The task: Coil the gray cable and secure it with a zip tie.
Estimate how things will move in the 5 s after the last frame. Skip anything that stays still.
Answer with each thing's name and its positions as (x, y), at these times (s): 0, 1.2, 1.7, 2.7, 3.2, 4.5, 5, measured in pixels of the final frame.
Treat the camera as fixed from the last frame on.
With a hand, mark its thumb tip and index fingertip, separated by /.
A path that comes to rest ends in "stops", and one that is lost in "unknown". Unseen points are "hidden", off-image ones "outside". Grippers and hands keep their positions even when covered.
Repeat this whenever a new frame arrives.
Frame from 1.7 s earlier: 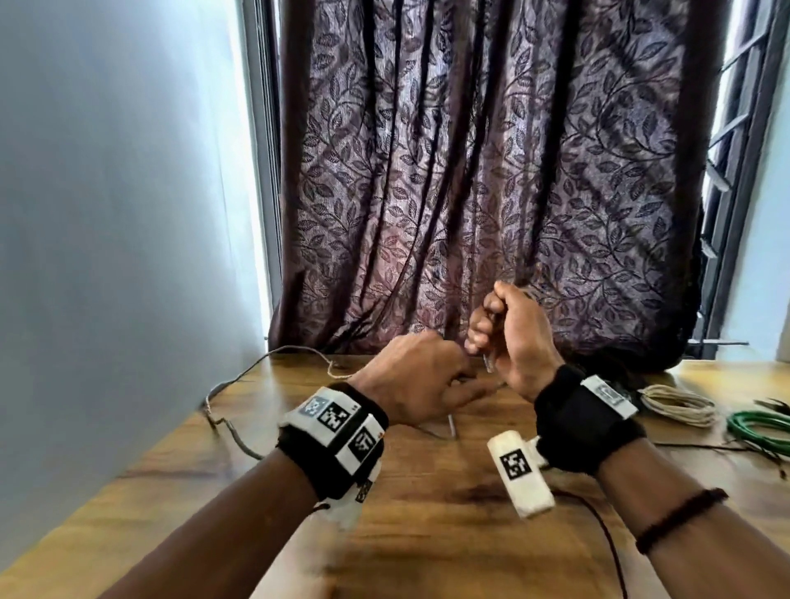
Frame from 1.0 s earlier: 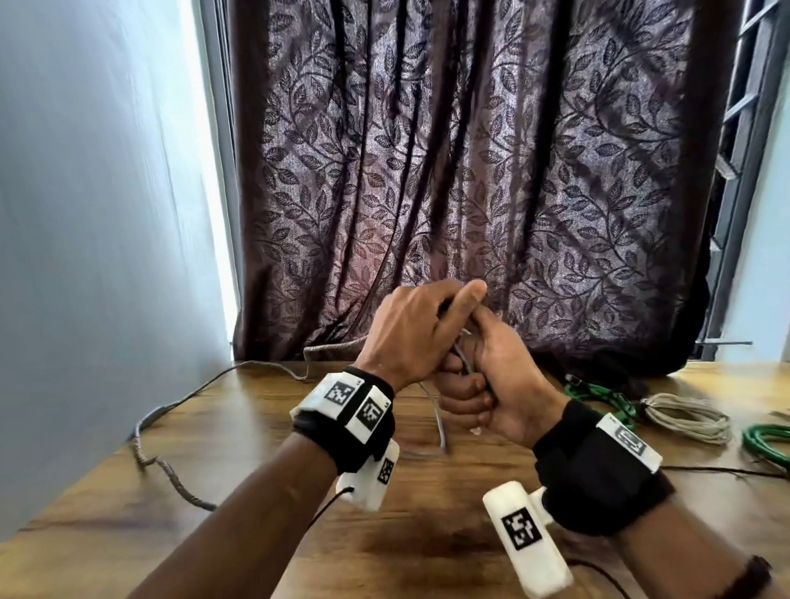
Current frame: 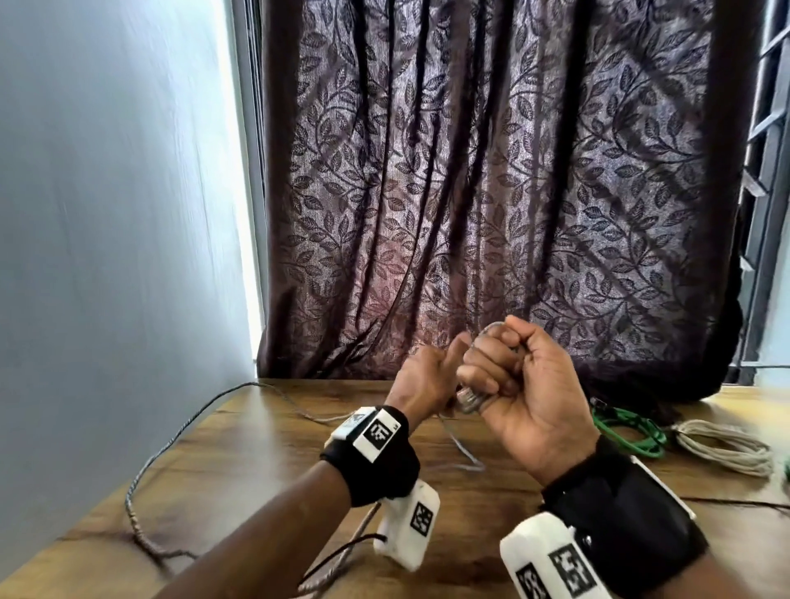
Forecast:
gray braided cable: (475, 383) (514, 390) (529, 369) (476, 388) (497, 367) (472, 283) (507, 354)
left hand: (477, 344)/(454, 382) (494, 415)/(495, 407) (549, 446)/(551, 440) (499, 412)/(476, 363) (493, 352)/(490, 356) (467, 346)/(472, 373) (514, 503)/(500, 467)
right hand: (504, 318)/(515, 342) (530, 338)/(530, 351) (573, 296)/(565, 314) (480, 328)/(489, 408) (520, 304)/(547, 352) (523, 185)/(519, 205) (401, 367)/(437, 356)

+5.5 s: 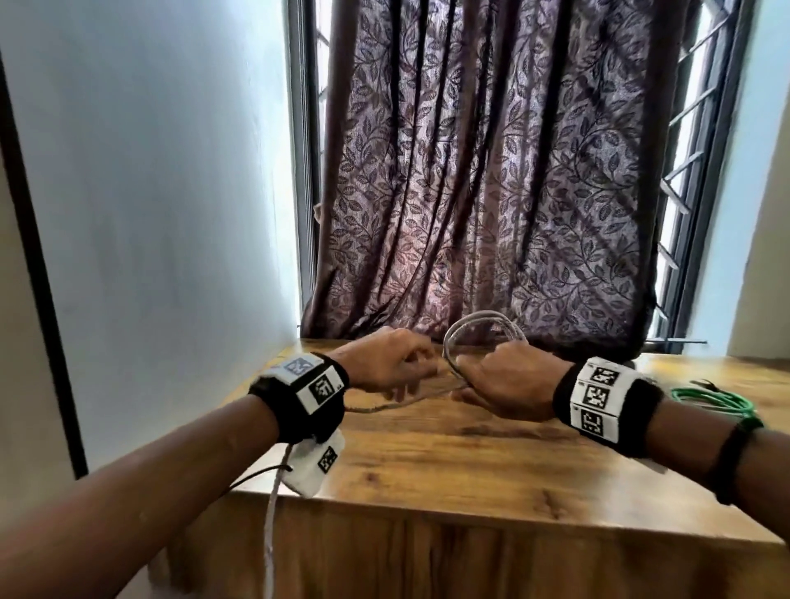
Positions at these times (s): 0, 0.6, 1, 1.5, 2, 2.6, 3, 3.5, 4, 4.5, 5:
gray braided cable: (481, 343) (492, 378) (442, 400) (471, 274) (508, 336) (478, 425) (476, 364) (500, 390) (497, 374) (503, 350) (494, 383)
left hand: (443, 363)/(429, 372) (435, 422)/(435, 406) (432, 362)/(412, 380) (461, 373)/(437, 409) (478, 419)/(455, 435) (466, 359)/(434, 376) (478, 374)/(475, 379) (465, 407)/(444, 427) (488, 424)/(472, 436) (490, 462)/(489, 436) (489, 451)/(484, 447)
right hand: (451, 390)/(463, 362) (458, 406)/(485, 422) (448, 334)/(474, 377) (507, 224)/(496, 243) (451, 344)/(469, 326) (478, 341)/(488, 394) (505, 308)/(503, 336) (501, 327)/(523, 361) (515, 323)/(526, 353) (530, 322)/(524, 333) (461, 380)/(468, 414)

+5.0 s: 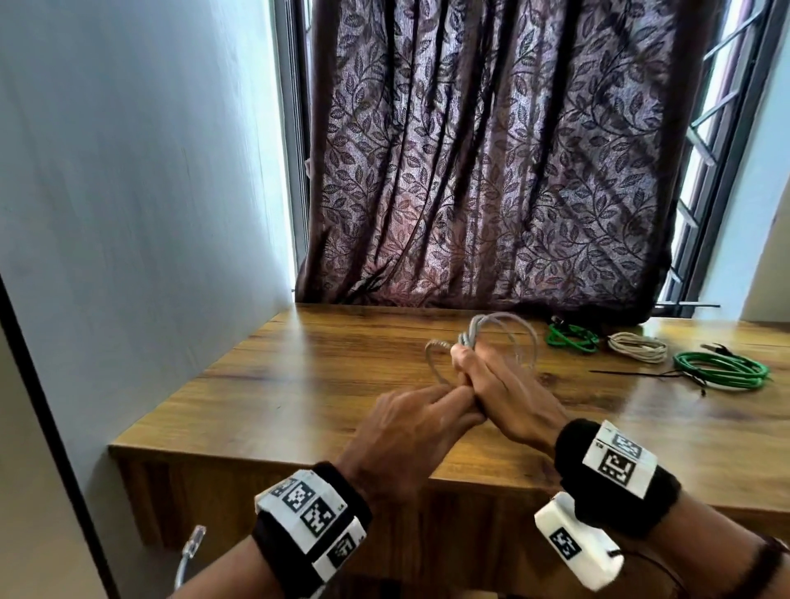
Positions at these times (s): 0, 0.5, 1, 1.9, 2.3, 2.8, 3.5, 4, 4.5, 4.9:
gray braided cable: (491, 346) (479, 443) (524, 388) (533, 443) (514, 403) (520, 272) (532, 326) (501, 363) (474, 290) (466, 317)
left hand: (483, 417)/(478, 413) (483, 402)/(446, 383) (482, 404)/(457, 390) (433, 365)/(423, 385) (456, 450)/(448, 475) (382, 374)/(400, 399) (538, 469)/(481, 464) (454, 283)/(459, 314) (466, 244)/(493, 281) (473, 302)/(474, 317)
right hand: (455, 343)/(462, 379) (470, 344)/(484, 417) (531, 299)/(551, 352) (485, 398)/(533, 418) (495, 318)/(527, 361) (597, 190)/(584, 224) (477, 340)/(485, 350) (514, 273)/(515, 338) (478, 249)/(492, 276) (471, 284)/(485, 303)

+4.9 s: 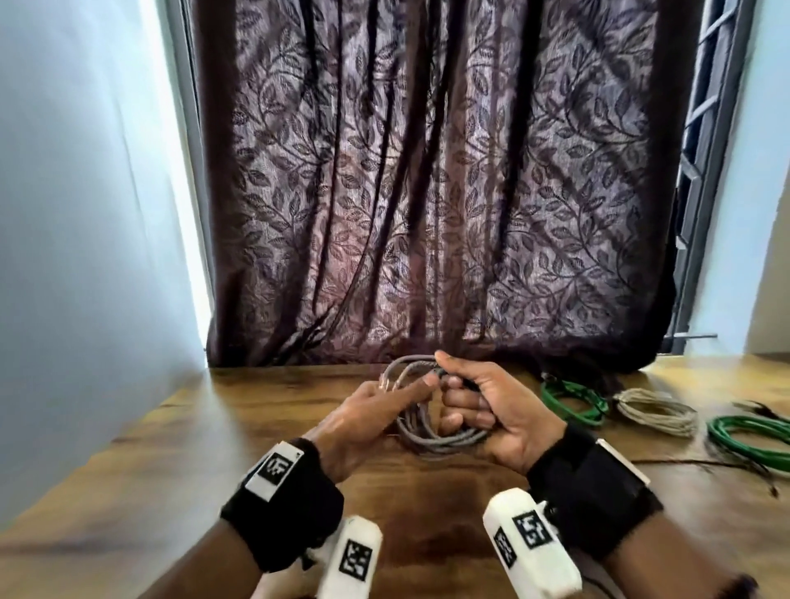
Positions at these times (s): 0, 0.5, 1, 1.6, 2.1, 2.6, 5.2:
gray braided cable: (432, 404) (416, 411) (408, 411) (376, 386) (400, 408) (399, 409) (425, 437)
left hand: (441, 383)/(444, 399) (413, 367)/(409, 381) (382, 342)/(378, 395) (339, 326)/(335, 376) (376, 341)/(371, 394) (370, 343)/(374, 391) unknown
right hand: (435, 352)/(457, 384) (417, 352)/(410, 390) (412, 353)/(407, 370) (423, 368)/(426, 370) (426, 377)/(443, 382) (429, 358)/(398, 363) (424, 384)/(401, 391)

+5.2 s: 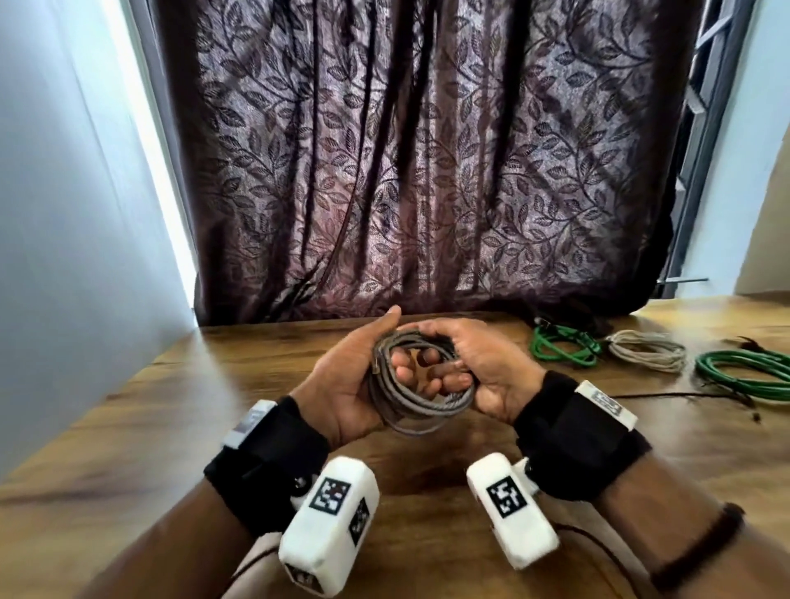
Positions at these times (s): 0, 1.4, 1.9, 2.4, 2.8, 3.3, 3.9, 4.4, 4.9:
gray braided cable: (420, 380) (422, 373) (425, 374) (435, 375) (430, 374) (406, 352) (359, 315) (370, 327) (382, 332)
black zip tie: (685, 395) (685, 395) (685, 395) (685, 395) (658, 401) (555, 293) (314, 347) (343, 331) (367, 327)
right hand: (417, 329)/(394, 337) (424, 315)/(401, 321) (471, 294)/(465, 335) (685, 388)/(681, 380) (675, 380)/(684, 389) (570, 309)/(570, 315) (377, 360)/(374, 362) (361, 324)/(357, 318) (366, 330)/(361, 326)

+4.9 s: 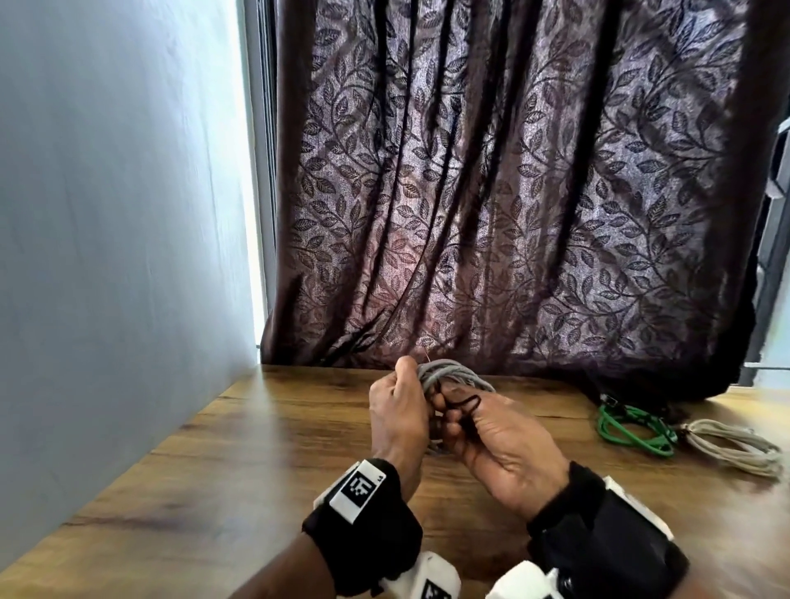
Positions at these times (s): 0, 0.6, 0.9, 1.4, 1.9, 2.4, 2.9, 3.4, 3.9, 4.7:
gray braided cable: (452, 398) (445, 410) (439, 406) (440, 428) (455, 429) (465, 438) (454, 424) (448, 421) stops
black zip tie: (464, 403) (438, 390) (416, 387) (416, 405) (462, 375) (482, 371) (473, 370) (480, 370) (474, 377) (475, 378)
left hand: (409, 362)/(443, 389) (430, 361)/(439, 367) (413, 363)/(425, 367) (433, 368)/(442, 383) (441, 368)/(448, 380) (460, 373)/(467, 382) (448, 360)/(453, 360) stops
right hand: (437, 394)/(436, 391) (431, 392)/(427, 390) (414, 400)/(415, 395) (414, 413)/(407, 388) (469, 350)/(463, 342) (488, 343)/(481, 325) (496, 343)/(492, 333) (494, 339)/(494, 332) (489, 345)/(489, 342) (490, 344)/(490, 341)

